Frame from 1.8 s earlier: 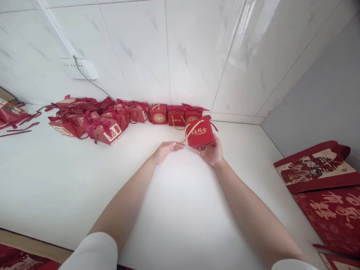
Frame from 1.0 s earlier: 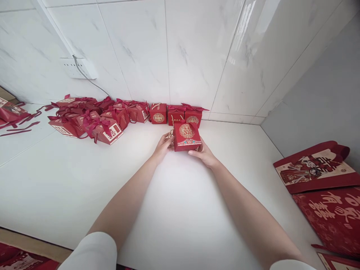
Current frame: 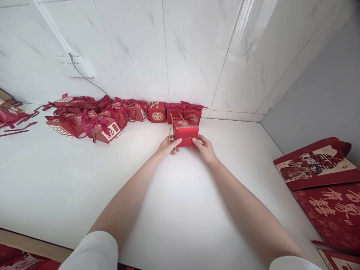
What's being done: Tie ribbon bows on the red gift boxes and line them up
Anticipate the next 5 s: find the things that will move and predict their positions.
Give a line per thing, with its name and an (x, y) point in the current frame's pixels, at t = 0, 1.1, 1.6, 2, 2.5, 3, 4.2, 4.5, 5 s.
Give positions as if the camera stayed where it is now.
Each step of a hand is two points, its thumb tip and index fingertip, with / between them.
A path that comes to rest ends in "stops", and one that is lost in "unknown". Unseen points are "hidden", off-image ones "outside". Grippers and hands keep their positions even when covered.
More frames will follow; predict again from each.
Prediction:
left hand: (181, 138)/(177, 137) (174, 133)/(175, 140) (175, 134)/(175, 140) (179, 138)/(177, 134) (172, 136)/(174, 129) (168, 132)/(173, 132) (174, 137)/(179, 136) (176, 138)/(181, 137) (180, 147)/(182, 136)
right hand: (195, 139)/(192, 133) (196, 138)/(191, 134) (197, 137)/(192, 135) (197, 139)/(194, 133) (196, 139)/(196, 134) (202, 137)/(195, 138) (195, 141)/(194, 132) (191, 145)/(196, 128) (195, 140)/(195, 128)

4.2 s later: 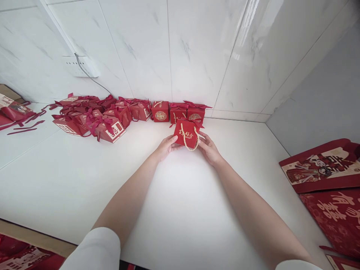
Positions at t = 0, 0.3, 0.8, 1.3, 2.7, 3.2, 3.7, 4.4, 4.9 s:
left hand: (177, 136)/(182, 135) (179, 137)/(184, 136) (183, 146)/(185, 135) (185, 146)/(184, 133) (183, 140)/(176, 128) (177, 136)/(176, 131) (175, 140)/(178, 132) (156, 128)/(158, 132) (140, 117)/(142, 119)
right hand: (198, 140)/(198, 132) (194, 145)/(199, 127) (199, 139)/(199, 128) (196, 141)/(199, 128) (208, 134)/(199, 130) (207, 135)/(197, 136) (214, 133)/(208, 140) (204, 139)/(204, 135) (247, 116)/(237, 119)

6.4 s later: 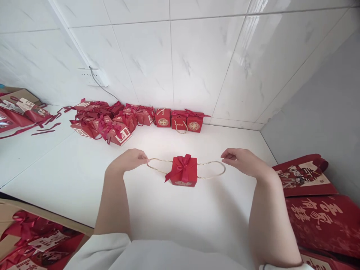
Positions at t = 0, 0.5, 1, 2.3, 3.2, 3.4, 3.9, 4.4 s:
red gift box with gold rope handles: (184, 171) (186, 171) (187, 159) (182, 154) stops
left hand: (150, 159)/(147, 161) (187, 186)/(193, 156) (190, 170)/(188, 144) (169, 160)/(174, 145) (174, 160)/(177, 151) (175, 161)/(178, 152) (172, 158)/(178, 151) (170, 153)/(175, 160)
right hand: (225, 159)/(225, 161) (224, 159)/(225, 159) (210, 159)/(210, 151) (187, 158)/(195, 141) (197, 149)/(194, 157) (197, 151)/(194, 158) (193, 157)/(192, 159) (192, 157)/(193, 158)

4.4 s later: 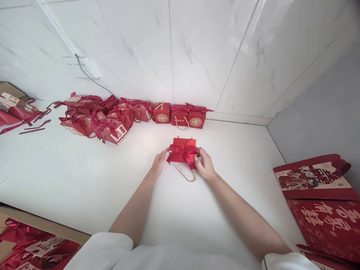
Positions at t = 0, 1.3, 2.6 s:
left hand: (171, 153)/(176, 160) (183, 163)/(186, 166) (176, 134)/(175, 139)
right hand: (195, 157)/(196, 158) (195, 152)/(197, 160) (208, 147)/(203, 151)

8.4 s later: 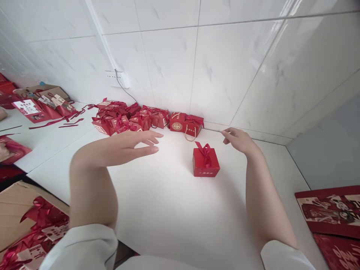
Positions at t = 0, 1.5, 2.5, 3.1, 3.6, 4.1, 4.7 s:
left hand: (158, 149)/(159, 139) (192, 174)/(184, 173) (198, 157)/(200, 163) (201, 161)/(201, 159) (202, 160)/(201, 159) (203, 160)/(202, 159) (204, 154)/(202, 154)
right hand: (223, 132)/(223, 136) (217, 155)/(211, 157) (208, 153)/(206, 159) (219, 152)/(212, 161) (213, 155)/(211, 158) (212, 151)/(204, 148) (217, 151)/(217, 151)

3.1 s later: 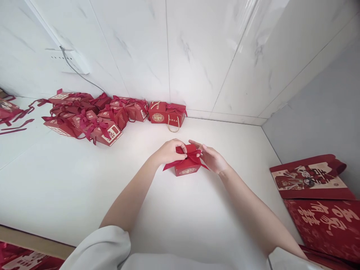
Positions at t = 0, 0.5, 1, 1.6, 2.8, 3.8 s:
left hand: (186, 156)/(186, 154) (187, 155)/(186, 153) (187, 155)/(187, 154) (188, 148)/(186, 148) (192, 156)/(190, 155) (186, 153)/(188, 149)
right hand: (203, 144)/(197, 154) (198, 149)/(195, 152) (196, 144)/(187, 142) (201, 145)/(201, 143) (188, 189)/(194, 200) (203, 154)/(200, 155)

